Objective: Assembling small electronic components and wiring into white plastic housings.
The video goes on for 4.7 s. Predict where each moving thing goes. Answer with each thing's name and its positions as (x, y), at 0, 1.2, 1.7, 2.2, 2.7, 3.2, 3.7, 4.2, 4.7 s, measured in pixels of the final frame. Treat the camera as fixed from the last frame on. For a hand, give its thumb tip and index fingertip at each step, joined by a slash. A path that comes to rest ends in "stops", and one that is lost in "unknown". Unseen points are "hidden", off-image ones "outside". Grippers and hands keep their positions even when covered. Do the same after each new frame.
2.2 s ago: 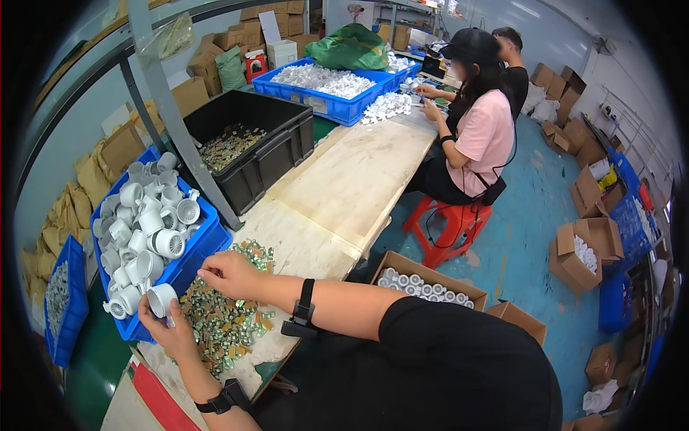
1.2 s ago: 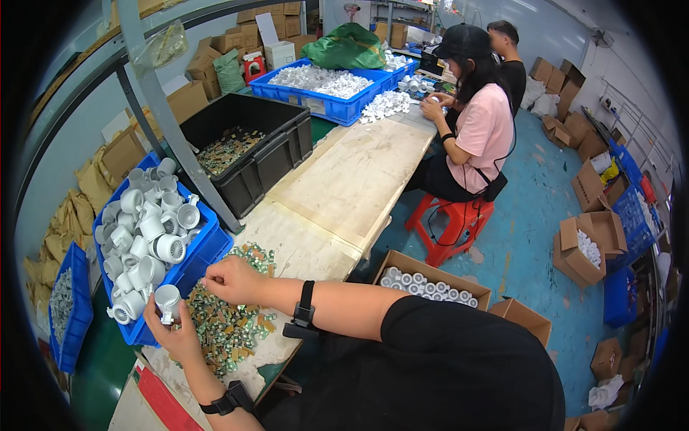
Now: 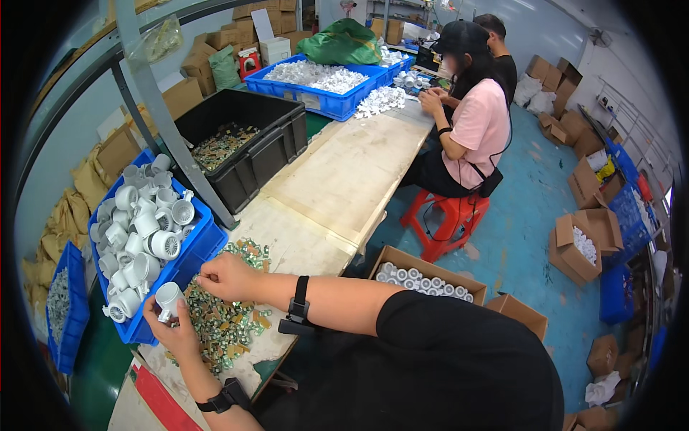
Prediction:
left hand: (176, 301)/(154, 294) (182, 302)/(161, 296) (184, 302)/(165, 297) (187, 303)/(168, 297) (175, 301)/(150, 298) (177, 301)/(154, 296) stops
right hand: (200, 281)/(214, 283) (201, 282)/(215, 283) (199, 282)/(215, 284) (200, 284)/(215, 285) (201, 283)/(216, 285) (201, 283)/(216, 284) (201, 283)/(217, 284) (202, 283)/(216, 284) (229, 242)/(231, 239)

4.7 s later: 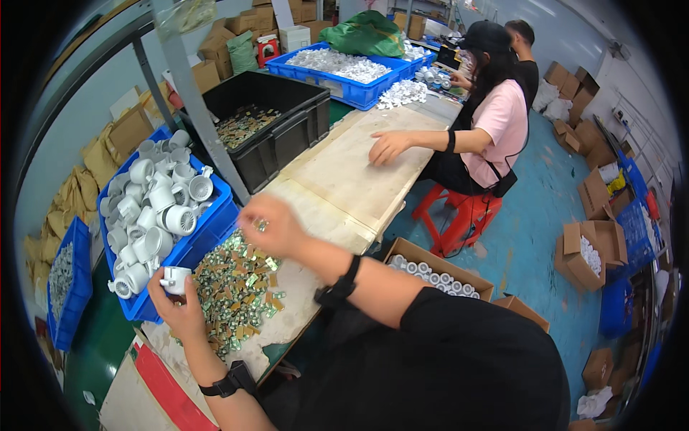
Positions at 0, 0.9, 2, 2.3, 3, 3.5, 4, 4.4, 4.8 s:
white plastic housing: (175, 280) (182, 284) (186, 300) (187, 300) (195, 302) (205, 303) (207, 301) stops
small green circuit board: hidden hidden hidden hidden (211, 264) (212, 258) (210, 243) (205, 267) (205, 265)
left hand: (184, 278)/(162, 270) (215, 276)/(193, 257) (174, 278)/(182, 268) (171, 276)/(173, 268) (182, 273)/(187, 269) (201, 273)/(205, 270) (209, 272)/(210, 269) stops
right hand: (246, 220)/(248, 218) (213, 271)/(195, 239) (221, 285)/(220, 273) (233, 291)/(233, 279) (211, 266)/(216, 259) (214, 258)/(206, 258) (213, 248)/(201, 233) (207, 264)/(196, 253) (205, 263)/(193, 258)

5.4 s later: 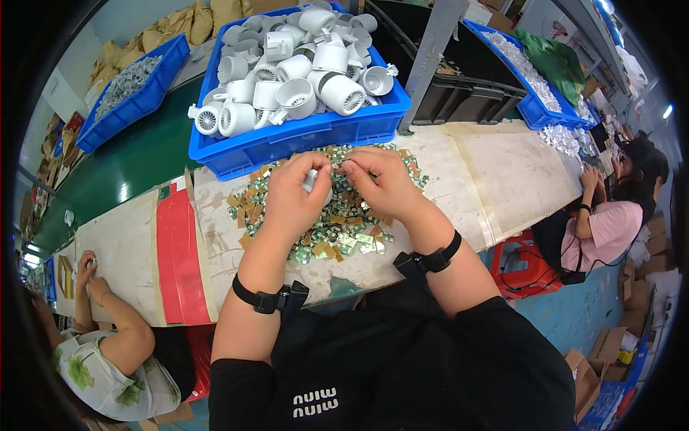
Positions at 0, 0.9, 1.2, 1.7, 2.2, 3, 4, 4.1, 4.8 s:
white plastic housing: (317, 185) (287, 197) (206, 226) (136, 256) (136, 256) (136, 256) (136, 256) (136, 256) hidden
white plastic housing: (238, 119) (238, 119) (238, 119) (238, 119) (256, 75) (267, 131) (328, 136) (314, 150) (344, 164)
white motor insert with wire: hidden hidden hidden hidden hidden hidden (553, 169) (508, 138) (359, 159)
left hand: (327, 169)/(325, 168) (286, 168)/(282, 171) (179, 211)/(161, 196) (177, 179)/(156, 158) (261, 90)/(242, 66) (284, 140)/(246, 116) (313, 153)/(295, 127) (326, 161)/(311, 131) (354, 180)/(350, 150)
right hand: (345, 166)/(347, 171) (338, 170)/(331, 152) (331, 179)/(324, 158) (331, 178)/(324, 169) (349, 157)/(348, 157) (333, 173)/(344, 175) (533, 161)/(544, 157) (501, 144)/(505, 135) (361, 179)/(357, 143)

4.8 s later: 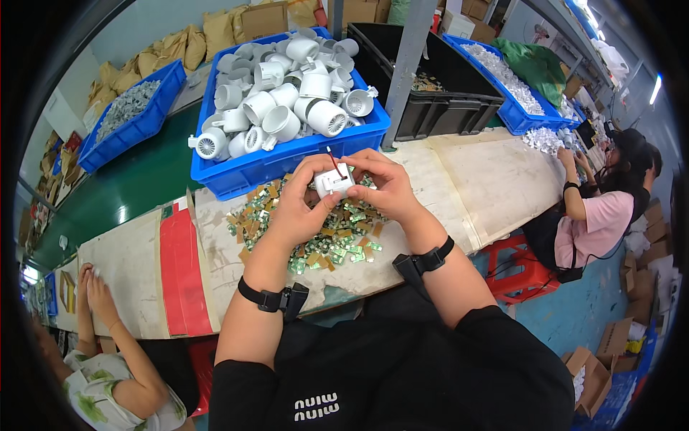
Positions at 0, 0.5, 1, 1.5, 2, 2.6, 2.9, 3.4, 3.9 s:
white plastic housing: (331, 181) (329, 187) (303, 207) (309, 203) stops
left hand: (341, 195)/(336, 168) (334, 197)/(328, 172) (281, 171)/(304, 170) (300, 167)/(306, 163) (324, 185)/(324, 180) (328, 190)/(328, 186) stops
right hand: (347, 194)/(342, 162) (344, 197)/(343, 157) (332, 214)/(337, 204) (341, 185)/(340, 177) (338, 193)/(340, 186) (341, 189)/(343, 194) (342, 189)/(343, 195) (343, 185)/(343, 188) (341, 191)/(346, 193)

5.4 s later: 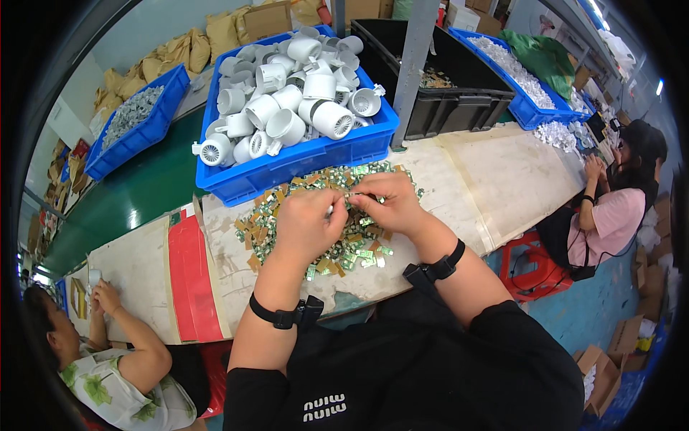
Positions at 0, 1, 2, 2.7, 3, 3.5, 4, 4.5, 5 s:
white plastic housing: (329, 211) (143, 262) hidden hidden hidden hidden hidden hidden hidden
white plastic housing: (214, 150) (214, 150) (250, 157) (264, 162) (275, 162) (290, 172) (313, 191) (318, 194) (321, 214)
white motor insert with wire: hidden hidden hidden hidden (547, 171) (526, 156) (321, 196) (323, 200) (325, 207)
left hand: (341, 201)/(338, 202) (182, 239)/(167, 224) (252, 171)/(231, 144) (273, 174)/(252, 145) (279, 175)/(261, 148) (295, 186)/(281, 147) (315, 203)/(316, 172) (323, 210)/(322, 177) (334, 220)/(331, 163)
right hand: (351, 201)/(352, 197) (340, 198)/(332, 194) (356, 179)/(359, 183) (387, 184)/(387, 187) (483, 181)/(492, 172) (520, 165)/(526, 149) (329, 212)/(326, 169) (334, 215)/(328, 173) (345, 207)/(332, 173)

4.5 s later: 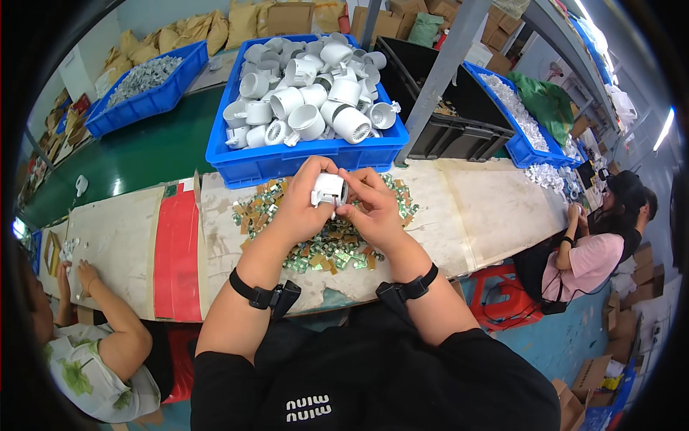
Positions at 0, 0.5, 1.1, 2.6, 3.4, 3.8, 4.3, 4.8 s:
white plastic housing: (326, 190) (328, 209) (323, 216) (325, 218) (325, 210) hidden hidden hidden
small green circuit board: hidden hidden (343, 194) (355, 186) (355, 192) (350, 195) stops
left hand: (327, 206)/(333, 175) (341, 215)/(346, 163) (315, 175)/(328, 169) (338, 189)/(339, 187) (343, 197)/(342, 193) (340, 198)/(340, 194) (341, 200)/(341, 197) (345, 201)/(344, 199)
right hand: (337, 212)/(339, 172) (350, 206)/(341, 173) (343, 207)/(341, 199) (360, 188)/(359, 177) (362, 188)/(363, 190) (354, 196)/(359, 197) (355, 199)/(361, 202) (355, 202)/(361, 204)

